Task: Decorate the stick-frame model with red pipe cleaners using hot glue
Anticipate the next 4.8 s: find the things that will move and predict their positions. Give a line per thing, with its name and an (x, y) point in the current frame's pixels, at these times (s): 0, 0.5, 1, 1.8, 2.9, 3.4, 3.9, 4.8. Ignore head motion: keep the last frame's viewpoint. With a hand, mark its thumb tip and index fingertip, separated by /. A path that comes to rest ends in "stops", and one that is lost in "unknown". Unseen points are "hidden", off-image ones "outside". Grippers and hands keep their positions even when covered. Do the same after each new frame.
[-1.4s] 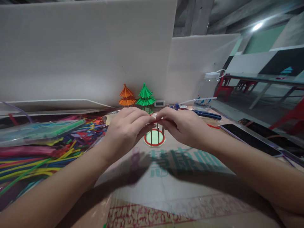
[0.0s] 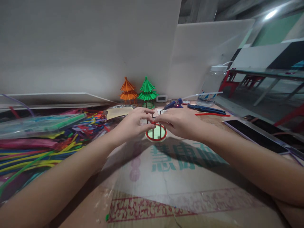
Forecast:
long red pipe cleaner: (199, 115) (198, 114) (198, 114) (203, 120) hidden (206, 120) (211, 118) (204, 116)
left hand: (155, 126)/(154, 126) (155, 126)/(155, 126) (155, 122)/(155, 126) (154, 121)/(153, 125) (154, 122)/(156, 121) (155, 122)/(160, 122) (154, 122)/(160, 122) (159, 127)/(158, 119)
right hand: (160, 120)/(155, 122) (160, 120)/(155, 121) (161, 121)/(156, 123) (159, 123)/(161, 122) (162, 122)/(160, 123) (161, 123)/(164, 124) (163, 121)/(163, 121) (164, 120)/(162, 123)

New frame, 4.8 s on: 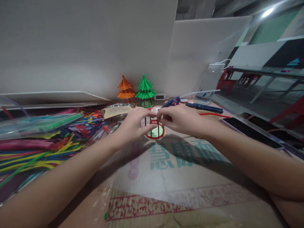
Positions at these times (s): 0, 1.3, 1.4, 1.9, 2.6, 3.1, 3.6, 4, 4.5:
long red pipe cleaner: (202, 114) (206, 116) (206, 116) (205, 115) (209, 117) (211, 118) (216, 120) (215, 120) (209, 118)
left hand: (157, 125)/(156, 118) (153, 120)/(155, 117) (155, 124)/(156, 118) (158, 125)/(159, 123) (153, 118)/(152, 119) (153, 119)/(151, 120) (157, 124)/(157, 121) (157, 125)/(159, 122) (156, 121)/(157, 121)

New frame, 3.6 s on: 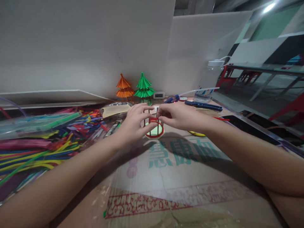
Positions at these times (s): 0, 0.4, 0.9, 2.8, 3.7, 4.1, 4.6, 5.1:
long red pipe cleaner: (215, 118) (213, 117) (207, 116) (234, 60) (196, 114) (188, 115) (190, 113) (211, 132)
scissors with red and yellow handles: (197, 134) (197, 134) hidden (191, 114) (196, 133) (196, 134) (196, 135) (195, 119)
left hand: (156, 123)/(156, 120) (155, 123)/(157, 120) (154, 120)/(156, 119) (141, 75)/(140, 85) (173, 116)/(170, 121) (173, 118)/(169, 120) (176, 117)/(173, 123) (149, 97)/(151, 92)
right hand: (160, 118)/(159, 120) (160, 117)/(159, 119) (160, 117)/(159, 118) (190, 121)/(185, 107) (188, 141)/(175, 126) (189, 143)/(176, 128) (184, 143)/(176, 128) (184, 121)/(186, 116)

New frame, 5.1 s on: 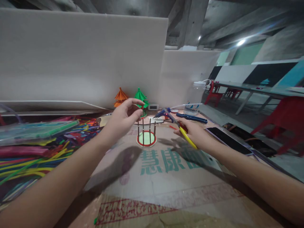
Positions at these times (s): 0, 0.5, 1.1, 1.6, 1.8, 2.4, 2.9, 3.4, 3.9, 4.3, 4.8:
scissors with red and yellow handles: (181, 130) (175, 140) stops
blue hot glue gun: (164, 113) (164, 113) (164, 112) (171, 105) (174, 119) (155, 120) (154, 122) (155, 122) (157, 122) stops
left hand: (143, 111)/(145, 107) (136, 111)/(138, 112) (141, 141)/(142, 138) (144, 145)/(145, 146) stops
right hand: (172, 132)/(174, 127) (176, 138)/(174, 136) (165, 119)/(168, 116) (168, 110)/(168, 111) (170, 125)/(169, 125) (162, 127)/(166, 130) (159, 128)/(170, 133) (159, 128)/(164, 129) stops

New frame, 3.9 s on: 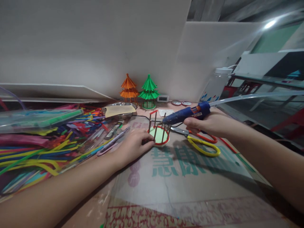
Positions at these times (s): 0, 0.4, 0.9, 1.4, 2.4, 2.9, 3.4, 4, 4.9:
blue hot glue gun: (189, 115) (189, 115) (189, 114) (193, 111) hidden hidden hidden (204, 89) (182, 105)
left hand: (154, 142)/(154, 143) (154, 142)/(155, 143) (154, 142)/(154, 143) (154, 142)/(154, 144) (154, 142)/(154, 144) (154, 142)/(153, 144) (154, 142)/(153, 144) (153, 142)/(154, 143) (139, 121)/(149, 124)
right hand: (179, 121)/(179, 121) (178, 122)/(182, 124) (179, 122)/(181, 122) (182, 120)/(187, 128) unknown

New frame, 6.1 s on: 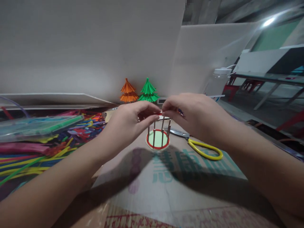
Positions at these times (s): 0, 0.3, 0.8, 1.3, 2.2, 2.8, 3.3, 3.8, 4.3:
short red pipe cleaner piece: (161, 114) (159, 112) (161, 108) (159, 116) (156, 127) (156, 129) (155, 129) (155, 130) (160, 131)
left hand: (161, 117)/(162, 113) (158, 112)/(156, 113) (157, 110)/(153, 111) (161, 116)/(156, 116) (157, 134)/(154, 132) (156, 134)/(154, 133) (157, 134)/(154, 133) (156, 134)/(155, 133) (158, 134)/(159, 122)
right hand: (165, 110)/(165, 115) (164, 111)/(162, 114) (166, 108)/(165, 112) (162, 113)/(162, 117) (157, 123)/(161, 127) (158, 125)/(160, 130) (157, 127)/(160, 131) (156, 124)/(158, 128) (172, 145)/(174, 147)

